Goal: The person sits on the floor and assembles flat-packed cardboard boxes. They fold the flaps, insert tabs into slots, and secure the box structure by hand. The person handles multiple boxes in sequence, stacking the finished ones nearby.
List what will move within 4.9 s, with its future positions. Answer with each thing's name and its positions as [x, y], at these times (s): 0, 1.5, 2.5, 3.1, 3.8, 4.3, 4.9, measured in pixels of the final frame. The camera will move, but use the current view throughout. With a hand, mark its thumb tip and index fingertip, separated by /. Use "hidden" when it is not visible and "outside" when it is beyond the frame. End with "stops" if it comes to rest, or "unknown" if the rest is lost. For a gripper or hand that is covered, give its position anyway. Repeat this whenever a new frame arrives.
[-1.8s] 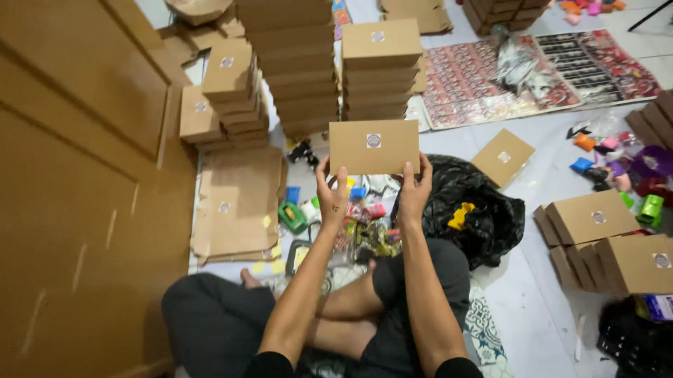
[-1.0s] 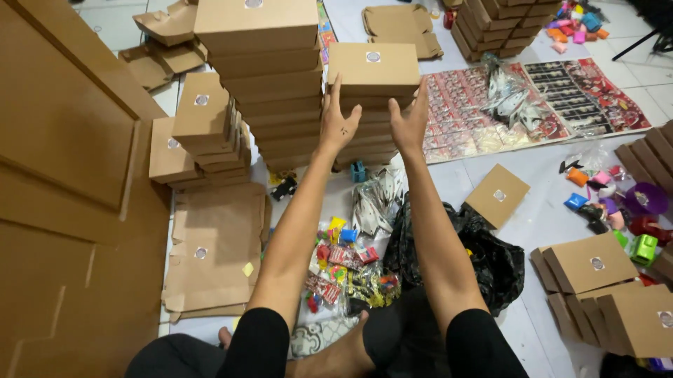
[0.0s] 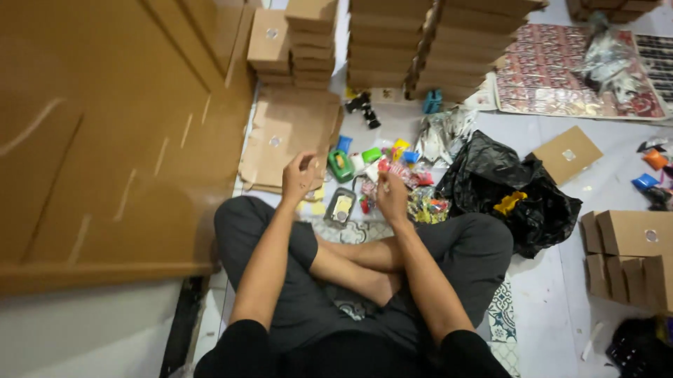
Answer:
flat die-cut cardboard box blank: [291, 139] [291, 139] [291, 139] [291, 139] [291, 139] [291, 139] [307, 130]
left hand: [315, 159]/[315, 153] [344, 194]/[345, 189] [292, 159]/[296, 151] [308, 177]/[308, 169] [340, 189]/[341, 185] [317, 166]/[315, 164] [313, 157]/[311, 153]

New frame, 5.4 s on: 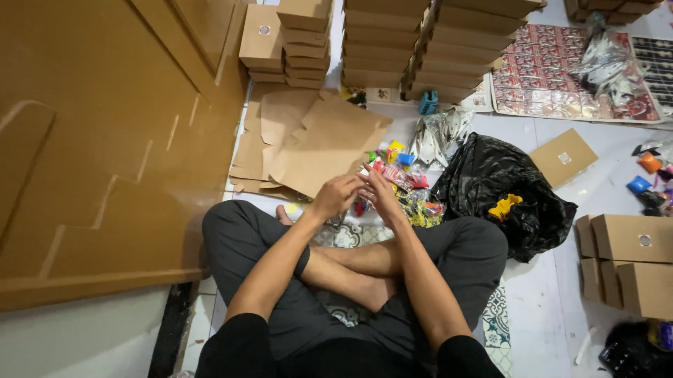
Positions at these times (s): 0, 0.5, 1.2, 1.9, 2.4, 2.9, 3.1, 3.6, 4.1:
flat die-cut cardboard box blank: [330, 145] [324, 141] [342, 123] [345, 124] [346, 127] [341, 129] [343, 130] stops
left hand: [360, 190]/[365, 187] [316, 169]/[316, 157] [298, 166]/[296, 153] [305, 159]/[304, 155] [302, 153]/[294, 146] [313, 150]/[296, 146] [310, 151]/[294, 147] [304, 149]/[292, 145] [298, 154]/[295, 149]
right hand: [369, 171]/[364, 162] [339, 167]/[362, 154] [366, 140]/[369, 127] [358, 142]/[371, 134] [342, 148]/[346, 149] [329, 148]/[333, 147] [328, 154]/[330, 150] [326, 155]/[328, 151] [334, 155]/[335, 152]

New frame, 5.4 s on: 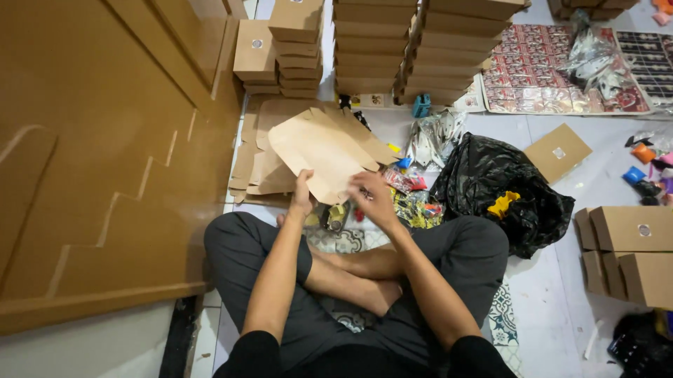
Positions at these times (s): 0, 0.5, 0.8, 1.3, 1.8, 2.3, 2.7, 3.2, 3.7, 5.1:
flat die-cut cardboard box blank: [331, 149] [359, 137] [367, 149] [348, 151] [354, 146] [343, 157] [343, 148] [335, 150] [352, 148] [345, 155]
left hand: [316, 167]/[320, 166] [328, 173]/[327, 175] [344, 184]/[341, 184] [359, 190]/[344, 194] [355, 187]/[351, 178] [363, 196]/[359, 190] [356, 189]/[357, 180] [358, 187]/[356, 176] [352, 189]/[364, 174] [334, 168]/[333, 175]
right hand: [345, 191]/[347, 184] [375, 174]/[397, 159] [387, 177]/[399, 158] [367, 189]/[377, 178] [379, 184]/[384, 170] [376, 184]/[378, 171] [374, 179]/[375, 167] [359, 184]/[362, 179] [378, 172]/[384, 169] [373, 171]/[374, 167]

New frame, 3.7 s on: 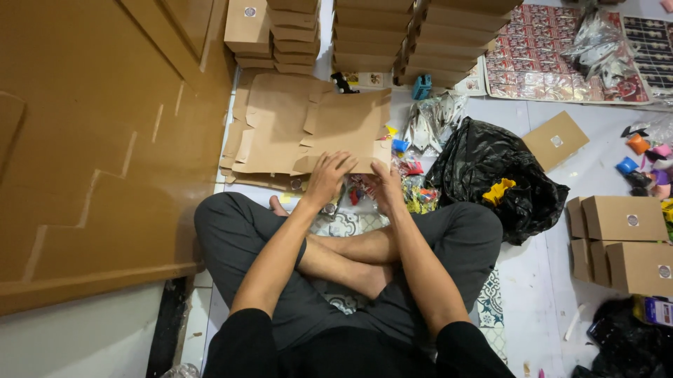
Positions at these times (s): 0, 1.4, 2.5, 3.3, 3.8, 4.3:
flat die-cut cardboard box blank: [347, 132] [340, 139] [350, 143] [352, 131] [340, 125] [313, 133]
left hand: [346, 175]/[359, 160] [327, 152]/[327, 160] [345, 163]/[337, 156] [323, 151]/[314, 142] [320, 147]/[308, 140] [319, 145]/[308, 142]
right hand: [373, 158]/[379, 155] [368, 157]/[369, 153] [389, 151]/[390, 149] [367, 165]/[369, 161] [350, 174]/[350, 168] [382, 154]/[386, 145]

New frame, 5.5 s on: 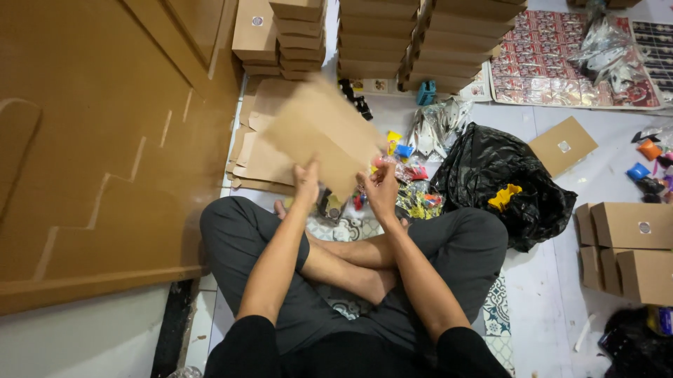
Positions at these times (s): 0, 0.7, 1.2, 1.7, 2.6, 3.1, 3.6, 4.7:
flat die-cut cardboard box blank: [322, 134] [336, 132] [334, 135] [322, 131] [348, 134] [369, 141] [371, 147] [359, 162]
left hand: [318, 151]/[309, 154] [345, 167]/[337, 164] [339, 163]/[333, 162] [332, 154]/[327, 151] [327, 156]/[324, 154] [329, 157]/[331, 154] [340, 165]/[333, 172] [335, 162]/[339, 165]
right hand: [358, 173]/[376, 166] [361, 172]/[362, 169] [360, 169]/[363, 168] [347, 177]/[359, 163] [373, 162]/[375, 161] [399, 157]/[405, 157] [380, 162]/[383, 166] [377, 165]/[381, 152]

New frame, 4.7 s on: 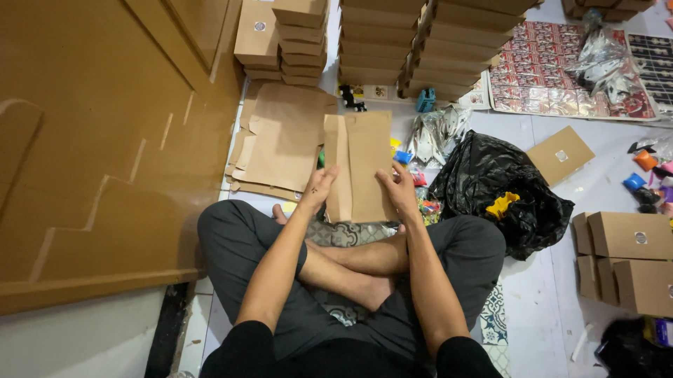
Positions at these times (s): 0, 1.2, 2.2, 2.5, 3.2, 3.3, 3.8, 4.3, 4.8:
flat die-cut cardboard box blank: [360, 166] [340, 142] [336, 166] [340, 172] [342, 166] [340, 169] [342, 170] [348, 169] [345, 180]
left hand: [336, 165]/[340, 168] [330, 165]/[331, 164] [311, 160]/[308, 158] [322, 161]/[322, 160] [317, 159]/[304, 148] [316, 165]/[301, 151] [346, 172]/[330, 152] [343, 166]/[329, 152] [325, 155]/[325, 162]
right hand: [377, 169]/[382, 156] [358, 177]/[361, 169] [363, 188]/[366, 161] [359, 191]/[366, 158] [374, 174]/[375, 154] [370, 177]/[372, 156] [346, 184]/[348, 165] [352, 179]/[355, 174] [356, 190]/[359, 187]

